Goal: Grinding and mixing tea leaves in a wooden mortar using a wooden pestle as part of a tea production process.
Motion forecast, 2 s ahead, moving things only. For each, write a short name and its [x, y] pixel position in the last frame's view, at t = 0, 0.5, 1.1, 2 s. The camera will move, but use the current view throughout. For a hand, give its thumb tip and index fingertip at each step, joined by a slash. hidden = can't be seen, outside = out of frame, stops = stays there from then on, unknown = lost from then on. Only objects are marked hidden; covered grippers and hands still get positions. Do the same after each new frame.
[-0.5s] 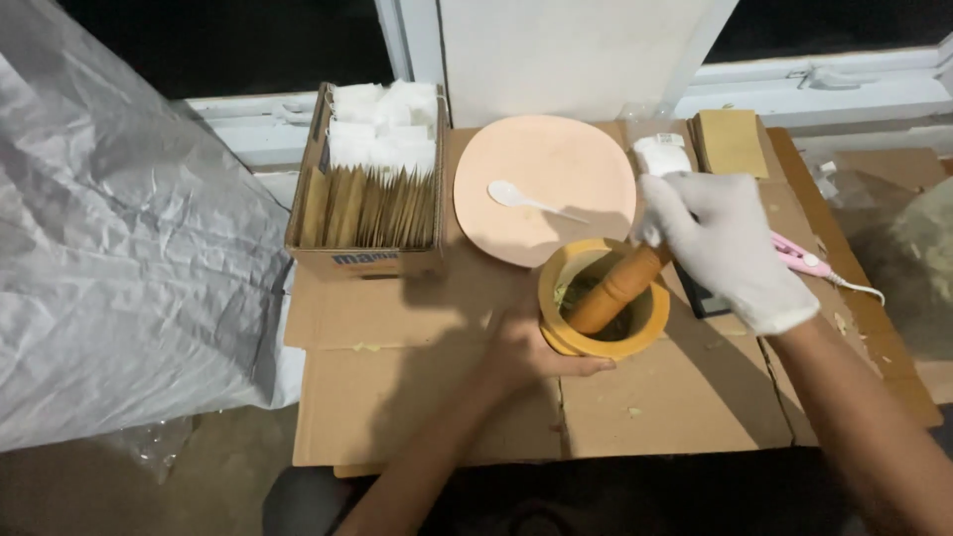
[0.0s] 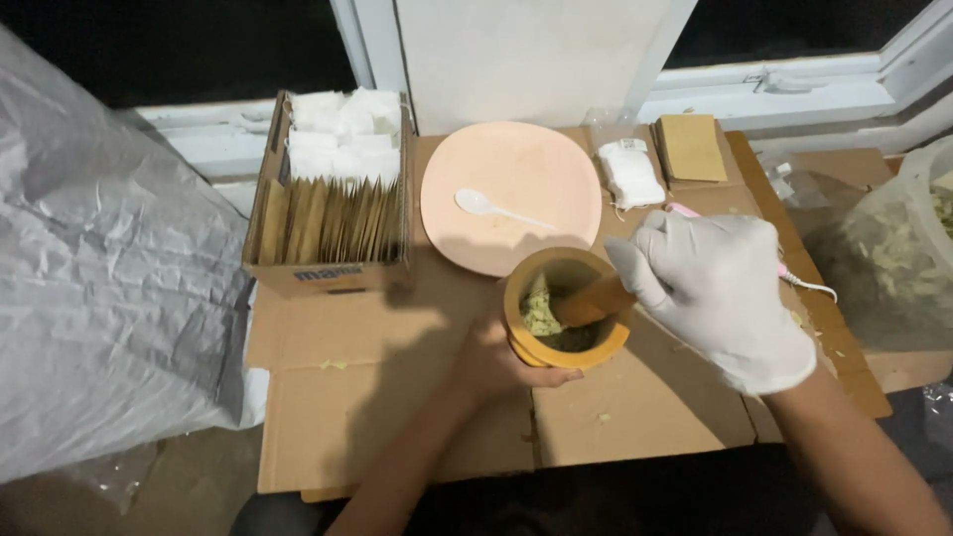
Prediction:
wooden pestle: [610, 295] [602, 318] [652, 331] [634, 401]
left hand: [574, 372]/[541, 290] [573, 385]/[534, 284] [569, 379]/[532, 269] [536, 380]/[480, 275]
right hand: [619, 247]/[641, 276] [640, 256]/[644, 292] [660, 331]/[692, 297] [635, 470]/[655, 413]

